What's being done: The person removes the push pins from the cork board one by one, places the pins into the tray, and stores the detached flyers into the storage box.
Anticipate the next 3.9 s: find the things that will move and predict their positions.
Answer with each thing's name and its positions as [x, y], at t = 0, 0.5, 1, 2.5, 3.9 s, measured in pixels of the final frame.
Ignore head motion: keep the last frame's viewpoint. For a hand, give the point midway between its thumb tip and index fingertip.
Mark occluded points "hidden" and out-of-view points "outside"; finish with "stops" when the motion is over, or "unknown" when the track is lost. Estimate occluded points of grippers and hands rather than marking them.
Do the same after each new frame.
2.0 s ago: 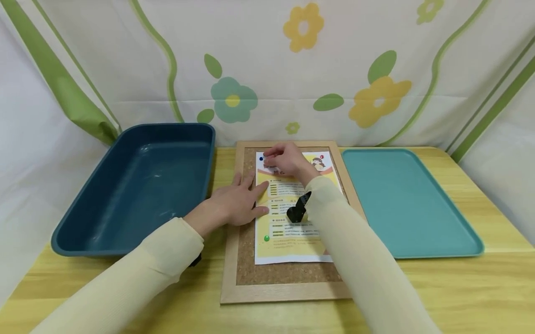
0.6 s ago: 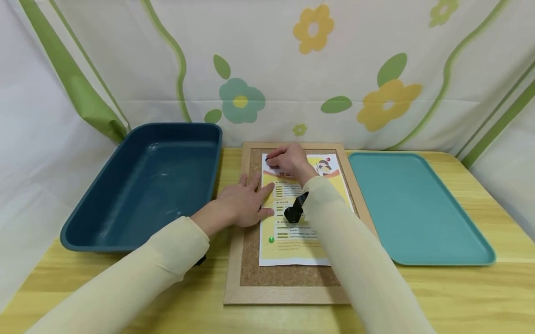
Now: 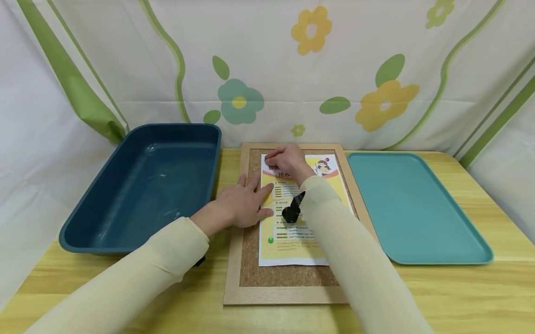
right hand: [265, 159] [265, 160] [266, 162] [270, 161] [286, 161]

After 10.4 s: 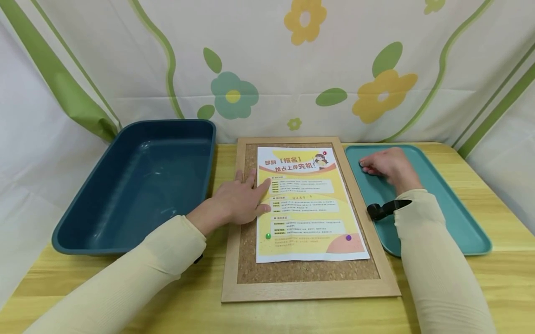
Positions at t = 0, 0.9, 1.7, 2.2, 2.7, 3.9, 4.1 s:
right hand: [360, 160] [362, 160] [360, 158] [358, 155] [341, 150] [326, 152] [325, 152]

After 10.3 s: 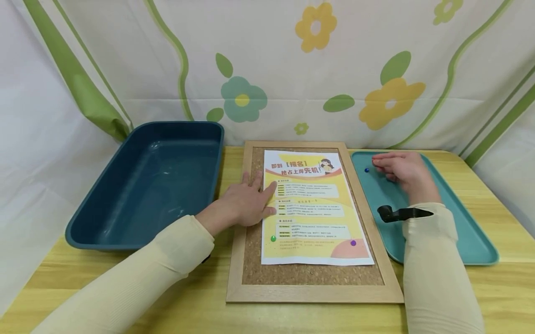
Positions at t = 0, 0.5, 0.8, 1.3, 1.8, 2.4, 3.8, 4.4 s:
right hand: [373, 158] [374, 164] stops

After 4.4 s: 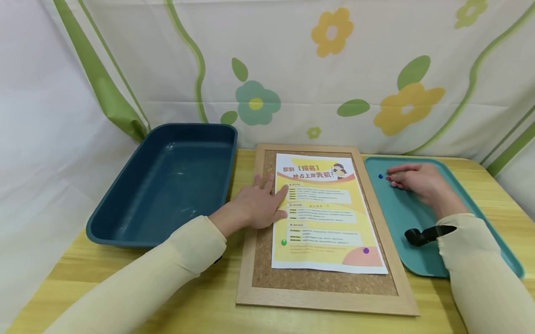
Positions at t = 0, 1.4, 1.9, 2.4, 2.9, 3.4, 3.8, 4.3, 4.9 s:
green push pin: [283, 242] [283, 242] [283, 242] [283, 242] [283, 242] [283, 243] [285, 238] [287, 233] [289, 226]
right hand: [392, 173] [324, 200] [302, 221] [288, 239] [285, 246] [285, 249] [285, 249] [290, 245] [294, 229]

